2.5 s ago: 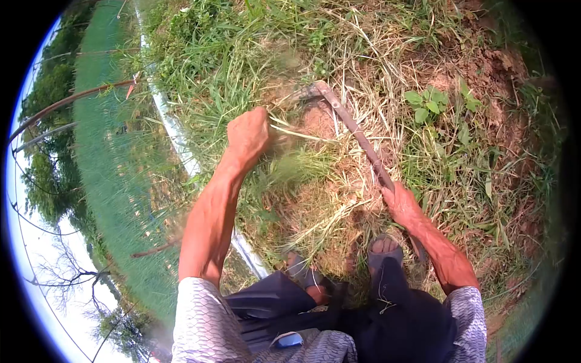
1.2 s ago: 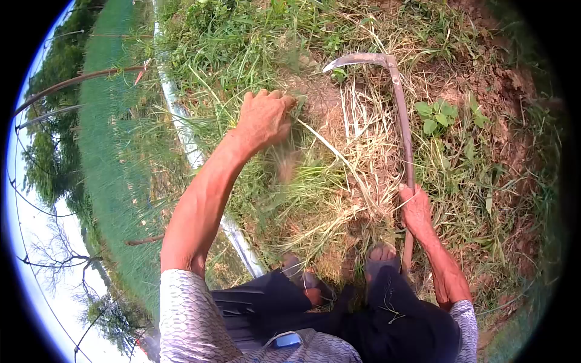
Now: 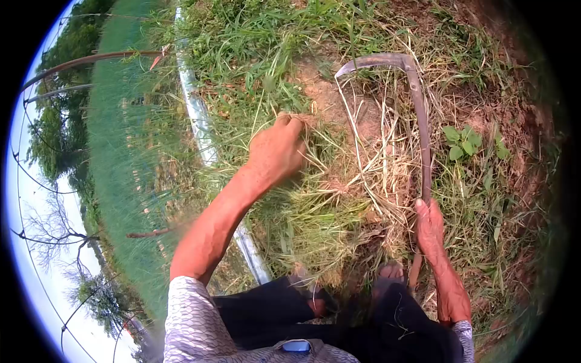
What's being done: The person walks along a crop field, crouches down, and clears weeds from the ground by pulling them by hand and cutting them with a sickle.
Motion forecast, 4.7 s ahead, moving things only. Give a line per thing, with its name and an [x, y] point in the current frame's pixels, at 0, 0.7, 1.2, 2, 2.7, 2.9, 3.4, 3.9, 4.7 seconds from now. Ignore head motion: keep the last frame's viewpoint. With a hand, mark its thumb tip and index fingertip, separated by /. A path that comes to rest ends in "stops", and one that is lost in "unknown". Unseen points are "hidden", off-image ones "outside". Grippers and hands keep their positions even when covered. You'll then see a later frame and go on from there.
sickle with wooden handle: [421, 113] [377, 133] [372, 100] [349, 126] [345, 128] [353, 140] [332, 111] [368, 134] [395, 116]
bunch of long grass weeds: [301, 141] [272, 140] [266, 155] [264, 133] [258, 134] [261, 157] [256, 142] [307, 229] [301, 171]
left hand: [300, 140]/[298, 121] [268, 142]/[265, 139] [270, 166]/[273, 147] [259, 126]/[256, 129] [255, 135]/[252, 135] [267, 172]/[264, 169] [256, 143]/[250, 140] [293, 237]/[291, 234] [301, 173]/[293, 155]
right hand: [421, 200]/[419, 209] [404, 207]/[412, 207] [388, 180]/[396, 185] [373, 184]/[384, 188] [374, 180]/[384, 182] [383, 202]/[393, 201] [360, 171]/[371, 171] [390, 215]/[401, 214] [401, 203]/[407, 209]

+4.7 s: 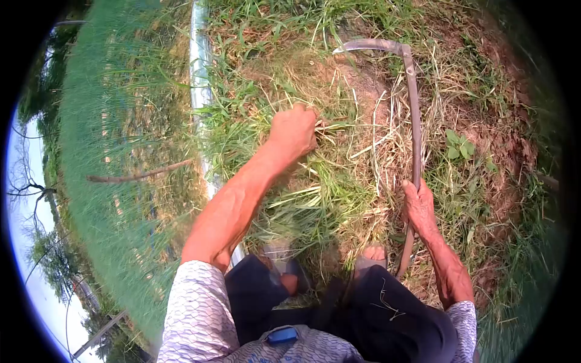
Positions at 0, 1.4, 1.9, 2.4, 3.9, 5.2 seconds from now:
sickle with wooden handle: [415, 104] [428, 183] [408, 196] [369, 128] [375, 134] [337, 98]
bunch of long grass weeds: [318, 129] [305, 240] stops
bundle of weeds with roots: hidden hidden [290, 125] [280, 127] [239, 122] [237, 106]
left hand: [310, 132]/[305, 113] [340, 163]/[348, 145] [287, 129]/[276, 129] [278, 144]/[269, 140] [264, 140]/[262, 113] [227, 103]/[224, 89]
right hand: [405, 183]/[407, 190] [415, 253]/[414, 255] [411, 257]/[416, 255] [399, 197]/[405, 200] [390, 226]/[390, 223] [373, 203]/[382, 202]

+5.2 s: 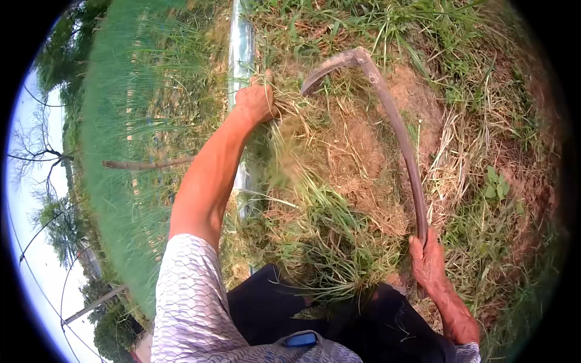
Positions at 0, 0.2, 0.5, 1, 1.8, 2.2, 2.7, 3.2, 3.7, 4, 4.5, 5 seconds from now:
sickle with wooden handle: [394, 118] [365, 84] [383, 143] [347, 98] [365, 120] [352, 148] [385, 160] [377, 144] [390, 154] [400, 146] [376, 156] [386, 191]
bundle of weeds with roots: [280, 104] [274, 106] [293, 140] [272, 103] [277, 152] [274, 158] [279, 168] [285, 134] [352, 162] [348, 278] [309, 202] [325, 286]
left hand: [269, 100]/[267, 84] [265, 102]/[258, 105] [279, 134]/[274, 136] [259, 94]/[259, 92] [268, 158]/[268, 139] [261, 151]/[257, 151] [266, 163]/[262, 163] [270, 134]/[266, 138] [333, 164]/[326, 167] [323, 277]/[330, 271] [292, 198]/[287, 193] [307, 271]/[307, 265]
right hand: [412, 237]/[419, 235] [392, 180]/[403, 181] [411, 246]/[418, 243] [378, 179]/[387, 183] [399, 233]/[407, 230] [390, 242]/[397, 240] [409, 267]/[417, 263] [401, 251]/[408, 249] [406, 249]/[412, 247] [415, 254]/[422, 254] [402, 260]/[410, 254] [412, 292]/[419, 286]

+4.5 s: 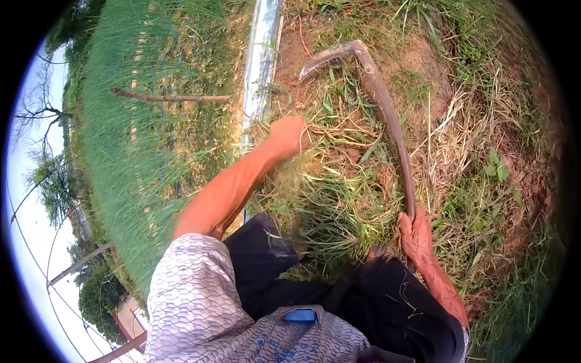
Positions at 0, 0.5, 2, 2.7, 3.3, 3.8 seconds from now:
sickle with wooden handle: [388, 109] [393, 147] [435, 152] [463, 157] [439, 137] [468, 80]
bundle of weeds with roots: [318, 141] [325, 230] [339, 227] [344, 116] [321, 74] [321, 74]
left hand: [300, 138]/[295, 133] [307, 214]/[307, 209] [318, 213]/[322, 199] [314, 137]/[301, 121] [305, 149]/[294, 141] [294, 124]/[297, 130]
right hand: [404, 216]/[412, 213] [411, 254]/[417, 249] [416, 258]/[419, 260] [420, 257]/[423, 260] [425, 256]/[434, 262] [450, 255]/[453, 262]

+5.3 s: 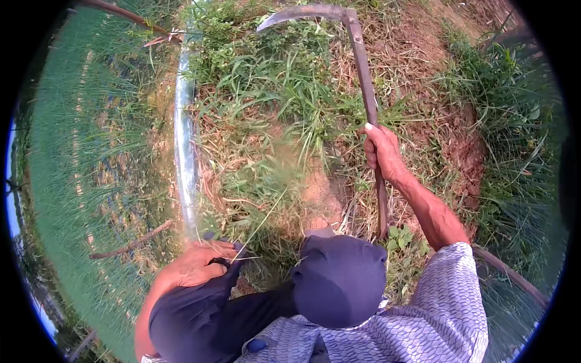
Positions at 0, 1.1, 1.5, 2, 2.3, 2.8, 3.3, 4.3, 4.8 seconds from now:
sickle with wooden handle: [365, 77] [397, 187] [391, 139] [379, 109] [359, 132] [348, 126] [357, 198] [352, 123] [316, 109]
bunch of green grass and weeds: [295, 104] [295, 104] [299, 89] [285, 73] [273, 139] [268, 151] [267, 215] [230, 121] [300, 225]
left hand: [226, 275]/[236, 261] [292, 200]/[289, 194] [314, 128]/[320, 111] [292, 82]/[287, 76] [266, 121]/[261, 119] [271, 141]/[270, 127] [245, 213]/[241, 207] [226, 107]/[216, 109] [278, 242]/[279, 236]
right hand: [369, 131]/[369, 141] [380, 228]/[376, 235] [378, 182]/[373, 191] [370, 144]/[367, 155] [357, 176]/[359, 181] [350, 171]/[353, 176] [362, 240]/[365, 242] [355, 185]/[356, 189] [338, 171]/[341, 170]

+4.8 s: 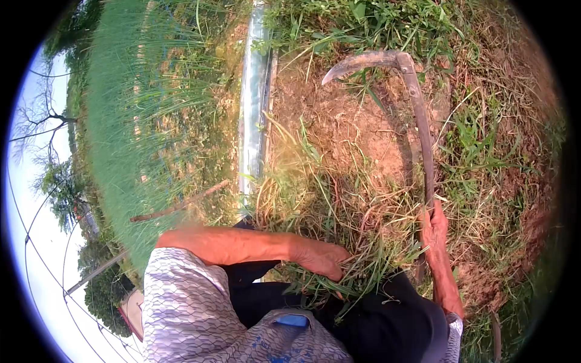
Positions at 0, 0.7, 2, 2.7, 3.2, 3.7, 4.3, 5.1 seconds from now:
sickle with wooden handle: [420, 118] [377, 128] [513, 139] [471, 166] [496, 200] [480, 187] [470, 182] [464, 184]
bunch of green grass and weeds: [359, 254] [320, 165] [354, 201] stops
clump of leafy weeds: hidden hidden [498, 47] [498, 47] [498, 47] [460, 6] [458, 8] [422, 93]
left hand: [329, 267]/[332, 259] [296, 156]/[289, 150] [324, 245]/[344, 208] [404, 166]/[414, 136] [435, 34]/[444, 9] [400, 4]/outside [401, 1]/[392, 0] [386, 114]/[374, 105]
right hand: [421, 207]/[424, 203] [392, 204]/[402, 202] [480, 199]/[478, 205] [443, 236]/[446, 233] [437, 253]/[439, 256] [424, 247]/[425, 253] [419, 247]/[422, 245] [413, 241]/[415, 238]

